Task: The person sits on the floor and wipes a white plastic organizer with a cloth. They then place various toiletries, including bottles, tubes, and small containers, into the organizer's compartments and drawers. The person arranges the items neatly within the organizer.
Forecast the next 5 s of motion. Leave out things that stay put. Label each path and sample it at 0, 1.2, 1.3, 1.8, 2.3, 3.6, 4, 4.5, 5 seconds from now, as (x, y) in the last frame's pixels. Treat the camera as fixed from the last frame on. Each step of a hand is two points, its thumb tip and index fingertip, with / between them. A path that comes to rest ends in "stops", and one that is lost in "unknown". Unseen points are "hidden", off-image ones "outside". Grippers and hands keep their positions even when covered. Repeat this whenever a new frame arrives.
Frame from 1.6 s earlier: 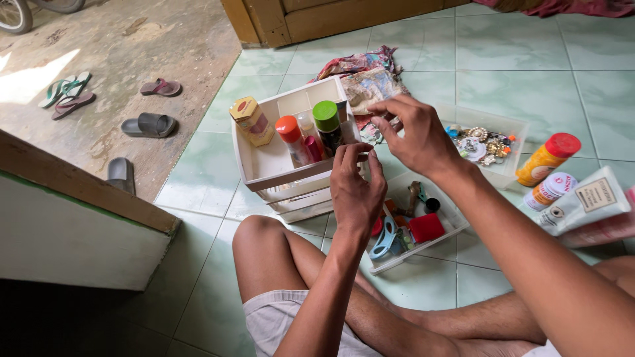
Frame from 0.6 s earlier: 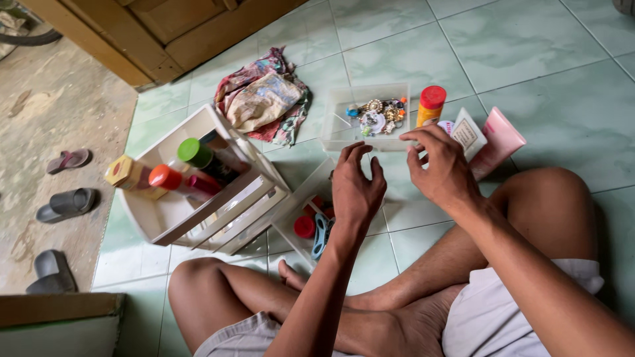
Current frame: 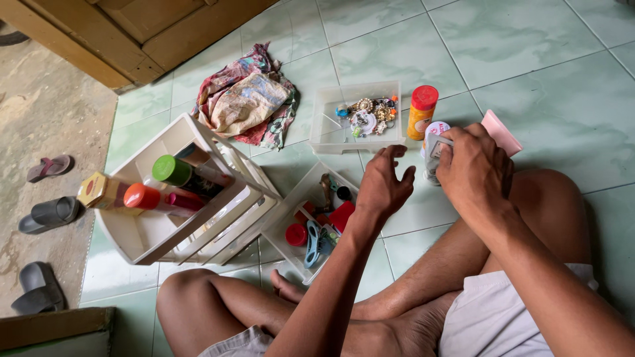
white cosmetic tube: (437, 157) (99, 120) (95, 119) (95, 118) (89, 134) (53, 207) (39, 192) stops
pink lotion tube: (501, 134) (501, 134) (501, 134) (501, 134) (501, 134) (501, 134) (501, 134) (473, 138) (401, 164)
left hand: (414, 170)/(404, 149) (36, 191)/(3, 153) (47, 202)/(23, 160) (68, 199)/(47, 162) (50, 203)/(23, 173) (55, 252)/(14, 244) (294, 182)/(283, 151) (443, 188)/(437, 154) (398, 189)/(392, 161)
right hand: (442, 152)/(447, 139) (66, 134)/(63, 129) (67, 132)/(67, 129) (64, 127)/(68, 125) (53, 143)/(56, 138) (74, 212)/(68, 192) (326, 165)/(322, 150) (471, 143)/(498, 121) (404, 170)/(411, 155)

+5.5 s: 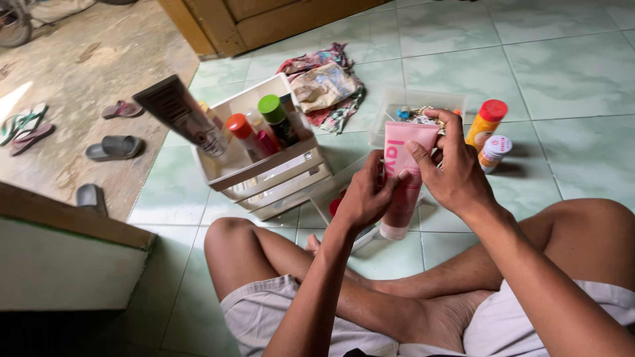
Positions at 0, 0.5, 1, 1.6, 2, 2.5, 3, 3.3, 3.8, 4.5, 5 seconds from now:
pink lotion tube: (405, 177) (339, 165) (215, 112) (177, 138) (182, 136) (167, 133) stops
small white powder bottle: (493, 153) (493, 153) (493, 153) (493, 153) (493, 153) (493, 153) (493, 153) (493, 153) (493, 153) (484, 162) (412, 173)
white plastic organizer: (263, 154) (263, 154) (263, 154) (263, 154) (263, 154) (263, 154) (254, 153) (247, 158) (253, 157) stops
left hand: (406, 171)/(391, 161) (329, 145)/(310, 128) (205, 157)/(196, 143) (192, 185)/(173, 169) (207, 188)/(187, 172) (214, 192)/(194, 180) (227, 192)/(194, 179) (214, 190)/(183, 174) (227, 192)/(213, 177) (385, 171)/(387, 148) (416, 197)/(402, 161)
right hand: (410, 146)/(430, 112) (346, 185)/(353, 185) (218, 161)/(236, 135) (198, 165)/(200, 146) (212, 187)/(209, 157) (276, 177)/(281, 154) (302, 142)/(307, 136) (285, 168)/(292, 157) (345, 172)/(348, 154) (468, 167)/(499, 153) (411, 156)/(419, 149)

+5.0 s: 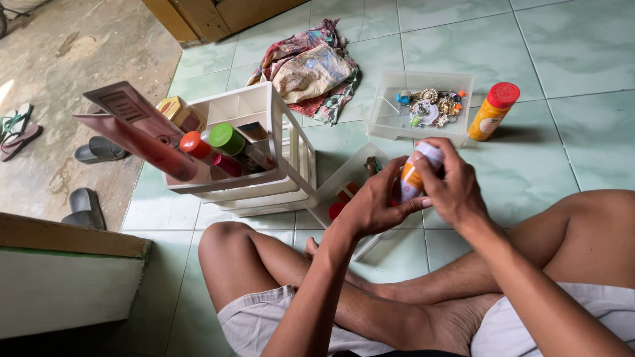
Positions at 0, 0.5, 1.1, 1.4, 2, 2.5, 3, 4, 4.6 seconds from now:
small white powder bottle: (419, 169) (330, 97) (214, 89) (211, 104) stops
yellow bottle with red cap: (493, 111) (493, 111) (493, 111) (493, 111) (493, 111) (503, 118) (481, 176) (330, 127) (244, 67)
left hand: (424, 205)/(406, 161) (319, 131)/(306, 101) (162, 117)/(167, 109) (173, 121)/(171, 111) (283, 94)/(288, 80) (475, 142)/(479, 108) (472, 199)/(471, 154) (317, 156)/(312, 128) (205, 131)/(200, 121)
right hand: (417, 156)/(426, 146) (322, 90)/(319, 76) (192, 93)/(179, 65) (201, 124)/(168, 95) (347, 84)/(348, 79) (508, 121)/(510, 88) (488, 173)/(499, 146) (308, 154)/(324, 125) (222, 94)/(233, 62)

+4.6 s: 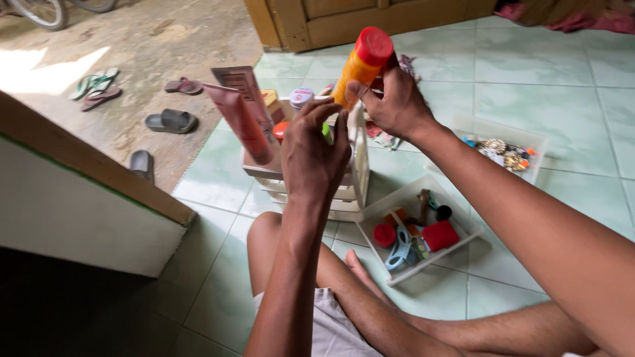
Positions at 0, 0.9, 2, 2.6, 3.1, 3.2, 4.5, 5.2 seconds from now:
yellow bottle with red cap: (361, 67) (401, 66) stops
white plastic organizer: (317, 167) (319, 159) (357, 148) (367, 145) (363, 145) (365, 146) stops
clear drawer with scissors and small items: (417, 228) (417, 228) (417, 228) (419, 227) (433, 242) (431, 241) (428, 234) (424, 223)
left hand: (344, 112)/(339, 102) (267, 148)/(261, 150) (306, 164)/(302, 171) (331, 169)/(321, 172) (340, 195)/(327, 178) (341, 198)/(328, 182) (355, 202)/(343, 199) (348, 205)/(347, 199)
right hand: (350, 85)/(364, 60) (374, 161)/(377, 132) (430, 163)/(446, 147) (445, 243)/(438, 253) (470, 250)/(467, 270) (471, 248)/(468, 270) (472, 235)/(472, 259) (465, 220)/(466, 246)

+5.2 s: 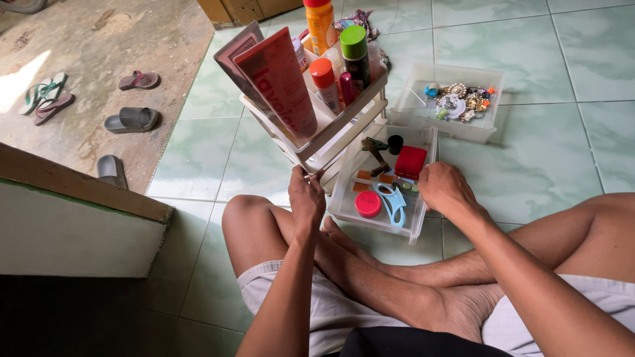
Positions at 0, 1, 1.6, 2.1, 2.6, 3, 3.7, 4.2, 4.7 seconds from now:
clear drawer with scissors and small items: (384, 178) (379, 154) (369, 147) (349, 134) (341, 134) stops
clear drawer with jewelry: (449, 100) (449, 100) (449, 100) (449, 100) (449, 100) (450, 95) (460, 146) (454, 160) (407, 156)
left hand: (312, 176)/(310, 170) (335, 184)/(316, 176) (333, 176)/(319, 171) (342, 171)/(323, 171) (319, 174)/(319, 168) (343, 181)/(327, 186) (410, 181)/(400, 187) (374, 186)/(364, 191) (351, 166)/(347, 175)
right hand: (425, 169)/(430, 194) (415, 144)/(415, 168) (399, 146)/(401, 167) (359, 159)/(354, 145) (381, 157)/(383, 141) (455, 141)/(460, 115) (471, 168)/(484, 182) (461, 185)/(463, 197) (438, 171)/(443, 174)

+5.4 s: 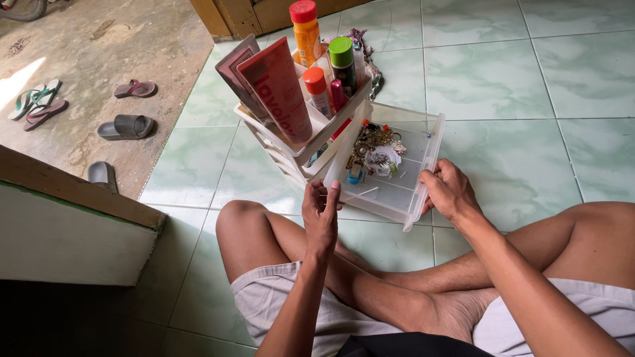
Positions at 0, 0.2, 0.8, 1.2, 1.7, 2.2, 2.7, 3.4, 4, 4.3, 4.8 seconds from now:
clear drawer with jewelry: (384, 164) (380, 165) (417, 174) (435, 177) (433, 169) (410, 169) (395, 165) (379, 145) (383, 139) (380, 137) (370, 138)
left hand: (334, 183)/(330, 183) (332, 186)/(329, 185) (384, 132)/(373, 153) (383, 139)/(379, 146) (345, 188)/(346, 180) (331, 183)/(325, 180) (311, 170)/(291, 165) (311, 188)/(297, 160) (321, 172)/(304, 158) (314, 168)/(300, 158) (308, 168)/(299, 162)
right hand: (420, 175)/(424, 178) (418, 176)/(422, 179) (454, 185)/(460, 190) (473, 187)/(478, 189) (473, 184)/(477, 189) (448, 179)/(453, 184) (435, 167)/(440, 174) (416, 144)/(423, 150) (415, 145)/(424, 150) (405, 143)/(416, 150) (391, 145)/(402, 152)

